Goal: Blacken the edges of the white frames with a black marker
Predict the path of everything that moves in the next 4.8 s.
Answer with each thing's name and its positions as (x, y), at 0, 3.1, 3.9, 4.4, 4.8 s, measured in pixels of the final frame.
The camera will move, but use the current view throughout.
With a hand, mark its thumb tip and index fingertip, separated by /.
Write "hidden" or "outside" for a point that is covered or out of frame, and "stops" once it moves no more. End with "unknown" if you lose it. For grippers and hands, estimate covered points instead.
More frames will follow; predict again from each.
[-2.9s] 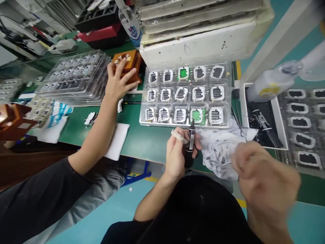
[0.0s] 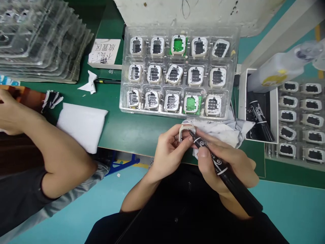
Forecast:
right hand: (197, 145)/(200, 141) (195, 146)/(193, 141) (197, 145)/(196, 142) stops

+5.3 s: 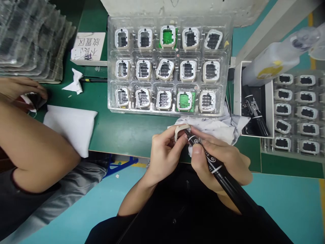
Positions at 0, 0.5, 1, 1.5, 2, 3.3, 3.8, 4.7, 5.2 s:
black marker pen: (221, 174) (222, 175) (232, 174) (247, 183) (246, 178) (219, 190) (219, 189) (217, 186) (216, 181)
white plastic frame: (182, 133) (181, 133) (179, 133) (178, 132) (230, 10) (229, 23) (233, 16) hidden hidden
clear plastic tray of frames: (167, 68) (167, 68) (167, 68) (167, 68) (167, 68) (172, 65) (169, 56) hidden hidden
left hand: (190, 135)/(189, 138) (191, 134)/(191, 133) (191, 135)/(189, 135) (189, 134)/(187, 132) (218, 30)/outside (160, 103)/(161, 115) (156, 90)/(157, 102) unknown
right hand: (192, 146)/(193, 145) (196, 144)/(193, 153) (196, 146)/(192, 157) (210, 150)/(208, 146) (219, 152)/(226, 157) (195, 161)/(197, 170) (194, 164)/(195, 172) (199, 162)/(199, 172) (203, 162)/(200, 175)

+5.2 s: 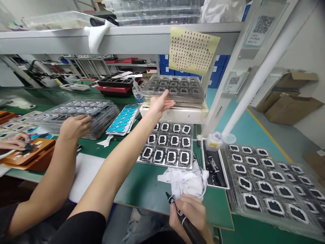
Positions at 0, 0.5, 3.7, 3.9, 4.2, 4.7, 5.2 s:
black marker pen: (185, 221) (184, 221) hidden hidden hidden (180, 198) (179, 203)
clear plastic tray of frames: (173, 86) (174, 87) (130, 92) (130, 92) (130, 92) (130, 92) hidden
white plastic frame: hidden (135, 151) (155, 175) (154, 175) (156, 176) stops
left hand: (173, 86)/(169, 95) (173, 89)/(171, 97) (165, 180)/(167, 169) (165, 180)/(165, 172) (166, 179)/(166, 173) (165, 177)/(165, 173) (164, 179)/(165, 174)

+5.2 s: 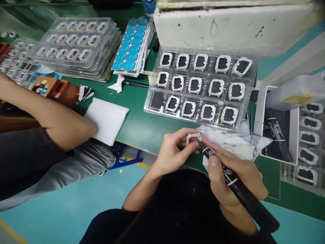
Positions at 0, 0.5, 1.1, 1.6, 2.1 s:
black marker pen: (237, 186) (230, 183) (229, 180) (225, 180) (225, 181)
right hand: (208, 154)/(207, 153) (206, 152)/(203, 157) (207, 149)/(202, 154) (204, 149)/(201, 154) (202, 150)/(198, 152)

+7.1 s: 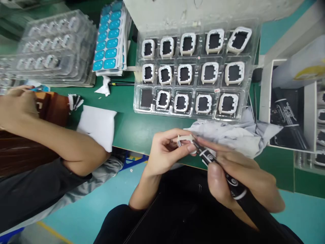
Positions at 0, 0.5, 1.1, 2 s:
black marker pen: hidden (230, 187) (269, 160) (252, 189)
white plastic frame: (186, 142) (145, 95) (147, 102) hidden
left hand: (198, 150)/(194, 139) (150, 96)/(138, 89) (161, 96)/(157, 93) (168, 98)/(166, 88)

